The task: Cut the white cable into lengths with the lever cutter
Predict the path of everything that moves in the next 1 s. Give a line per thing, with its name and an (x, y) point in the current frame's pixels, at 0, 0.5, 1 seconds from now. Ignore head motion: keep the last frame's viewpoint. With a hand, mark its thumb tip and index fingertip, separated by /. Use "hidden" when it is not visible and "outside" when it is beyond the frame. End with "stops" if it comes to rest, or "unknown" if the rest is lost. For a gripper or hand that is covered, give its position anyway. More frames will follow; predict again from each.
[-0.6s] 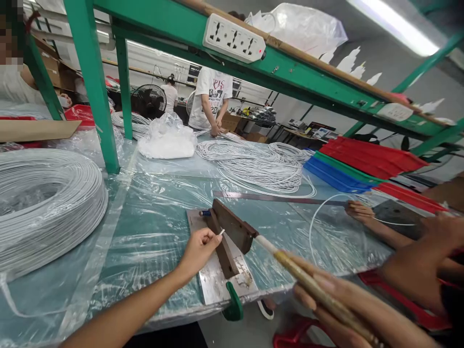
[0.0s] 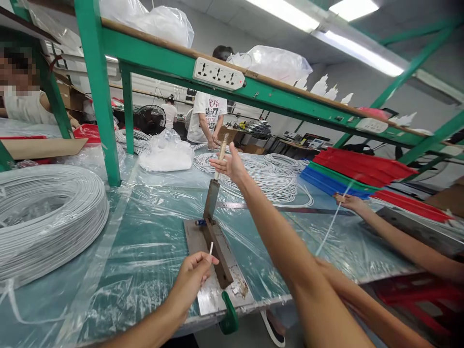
white cable: (210, 255) (174, 224) (223, 264)
left hand: (216, 252)/(217, 265) (180, 212)/(183, 221) (217, 250)/(214, 229)
right hand: (233, 144)/(216, 154) (197, 205)/(191, 197) (222, 265)/(213, 287)

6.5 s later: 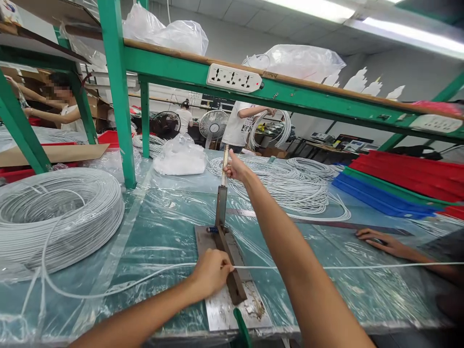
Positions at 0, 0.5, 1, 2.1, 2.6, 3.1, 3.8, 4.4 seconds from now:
cutter lever with brass-coloured handle: (225, 167) (266, 181) (281, 290) (282, 307) (273, 321) (288, 252) (225, 165) (224, 170)
white cable: (194, 265) (193, 268) (193, 262) (193, 263) (193, 266) (179, 288) (218, 286) (229, 265)
left hand: (229, 266)/(230, 272) (233, 261)/(224, 268) (228, 259)/(224, 266) (229, 258)/(222, 265) (229, 259)/(222, 264) (228, 270)/(222, 286) (221, 276)/(216, 310) (224, 251)/(235, 249)
right hand: (231, 150)/(223, 163) (288, 167)/(260, 179) (308, 312)/(291, 293) (281, 330)/(281, 335) outside (340, 238)/(290, 239) (222, 156)/(224, 158) (218, 286)/(210, 323)

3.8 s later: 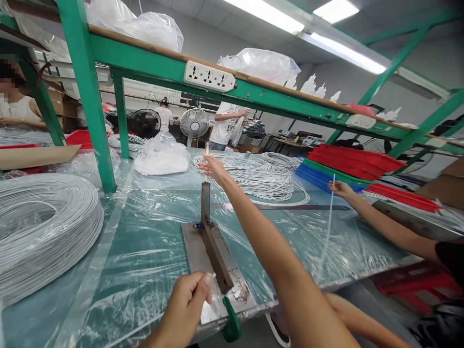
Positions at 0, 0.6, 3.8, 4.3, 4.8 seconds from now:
white cable: (208, 280) (217, 259) (179, 275) (177, 272) (166, 270)
left hand: (210, 270)/(207, 304) (212, 247)/(222, 242) unknown
right hand: (204, 153)/(206, 155) (208, 281)/(203, 319) (188, 264)/(175, 267) (106, 287)/(104, 312) (192, 237)/(183, 252)

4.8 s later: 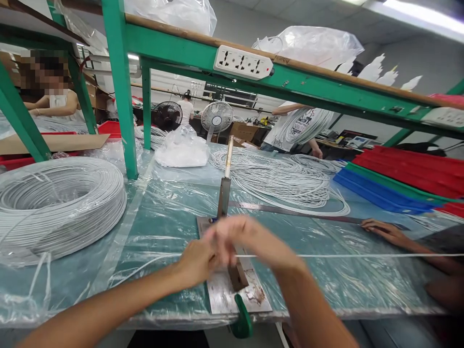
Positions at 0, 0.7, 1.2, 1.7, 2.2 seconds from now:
cutter lever with brass-coloured handle: (229, 159) (238, 158) (299, 212) (301, 275) (293, 294)
white cable: (181, 255) (191, 256) (191, 255) (195, 251) (196, 250)
left hand: (225, 255)/(229, 261) (239, 257)/(229, 265) (230, 252)/(224, 259) (231, 249)/(222, 253) (231, 248)/(221, 252)
right hand: (212, 226)/(201, 240) (251, 140)/(236, 152) (300, 194)/(297, 209) (310, 282)/(285, 258) (282, 307)/(275, 299)

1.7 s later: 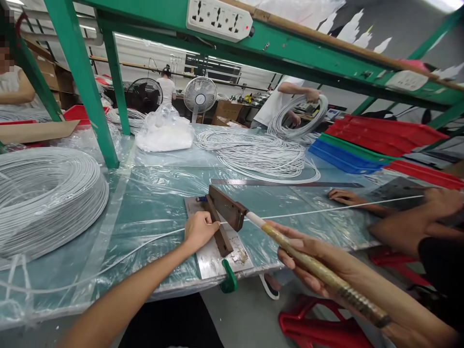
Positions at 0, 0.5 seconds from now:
cutter lever with brass-coloured handle: (276, 235) (269, 251)
right hand: (283, 239)/(264, 222) (259, 264)/(255, 258)

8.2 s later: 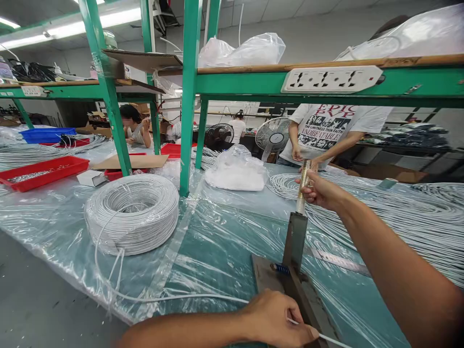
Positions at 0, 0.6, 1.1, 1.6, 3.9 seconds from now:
cutter lever with brass-coloured handle: (302, 189) (457, 281) outside outside (299, 191)
white cable: (246, 302) (246, 303) (250, 302) (251, 305) (233, 295)
left hand: (315, 341)/(298, 334) (300, 315)/(299, 330) (315, 325)/(303, 330) (316, 326)/(301, 330) (254, 275)/(265, 281)
right hand: (305, 169)/(298, 182) outside/(458, 269) outside outside unknown

